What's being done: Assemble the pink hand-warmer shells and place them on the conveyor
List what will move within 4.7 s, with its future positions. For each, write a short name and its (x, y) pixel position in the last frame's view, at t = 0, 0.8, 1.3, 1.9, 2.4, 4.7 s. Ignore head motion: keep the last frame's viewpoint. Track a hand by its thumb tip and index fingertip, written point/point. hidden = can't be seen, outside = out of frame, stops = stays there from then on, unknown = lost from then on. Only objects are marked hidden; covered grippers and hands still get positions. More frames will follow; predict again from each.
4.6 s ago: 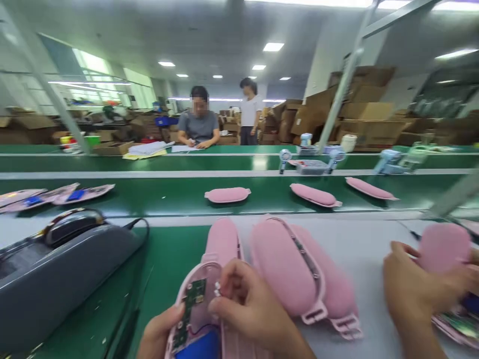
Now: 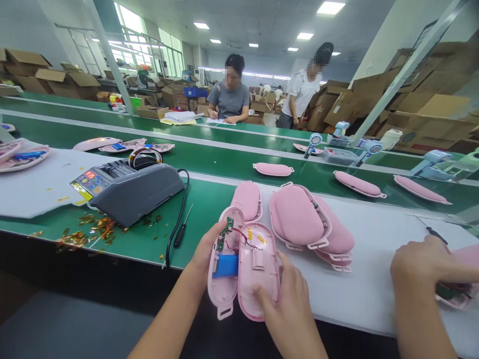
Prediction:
pink shell half with battery and circuit board: (225, 261) (226, 252) (223, 246) (218, 255) (227, 251) (179, 303)
pink padded cover half with wires: (257, 270) (257, 251) (243, 254) (238, 244) (250, 239) (203, 302)
left hand: (233, 220)/(250, 220) (227, 236)/(214, 207) (217, 242)/(229, 213) (223, 250)/(236, 224) (223, 229)/(229, 209) (172, 349)/(214, 249)
right hand: (264, 272)/(277, 248) (251, 256)/(251, 233) (236, 283)/(243, 248) (231, 263)/(240, 238) (249, 243)/(248, 230) unknown

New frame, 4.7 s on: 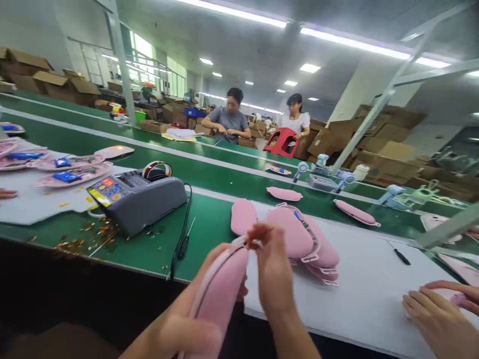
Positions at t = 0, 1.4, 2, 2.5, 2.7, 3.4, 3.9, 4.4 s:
pink shell half with battery and circuit board: (210, 294) (253, 242) (249, 256) (250, 255) (251, 251) (255, 166) (248, 168) (259, 166)
pink padded cover half with wires: (223, 299) (253, 249) (249, 264) (250, 263) (251, 259) (258, 162) (250, 165) (260, 163)
left hand: (215, 323)/(232, 253) (240, 242)/(244, 239) (235, 255)/(242, 247) (227, 252)/(235, 247) (225, 248)/(234, 243) (240, 152)/(232, 153) (242, 172)/(235, 178) (249, 207)/(238, 201)

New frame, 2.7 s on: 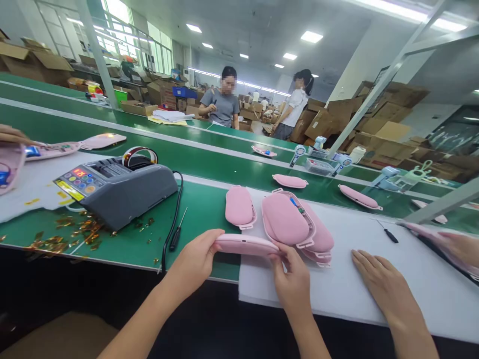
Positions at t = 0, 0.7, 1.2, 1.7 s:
pink shell half with battery and circuit board: (245, 242) (248, 151) (241, 153) (253, 151)
pink padded cover half with wires: (245, 250) (251, 146) (243, 150) (253, 148)
left hand: (217, 241)/(227, 235) (231, 136)/(222, 137) (235, 159)/(228, 165) (243, 196)/(231, 190)
right hand: (275, 251)/(272, 245) (263, 150)/(267, 162) (255, 146)/(256, 148) (252, 133)/(256, 128)

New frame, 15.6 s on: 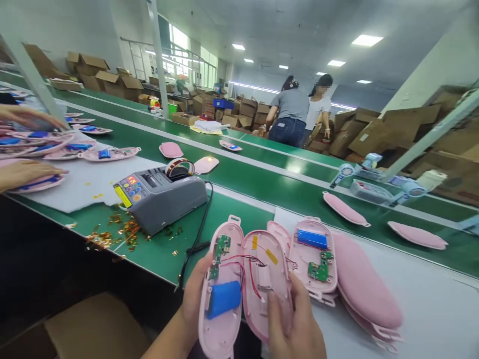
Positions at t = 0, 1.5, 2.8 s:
pink shell half with battery and circuit board: (222, 287) (230, 296) (230, 297)
pink padded cover half with wires: (266, 284) (278, 317) (278, 317)
left hand: (217, 255)/(240, 252) (230, 259)/(260, 265) (239, 269)/(256, 251)
right hand: (278, 295)/(286, 275) (255, 267)/(262, 271) (247, 266)/(253, 270)

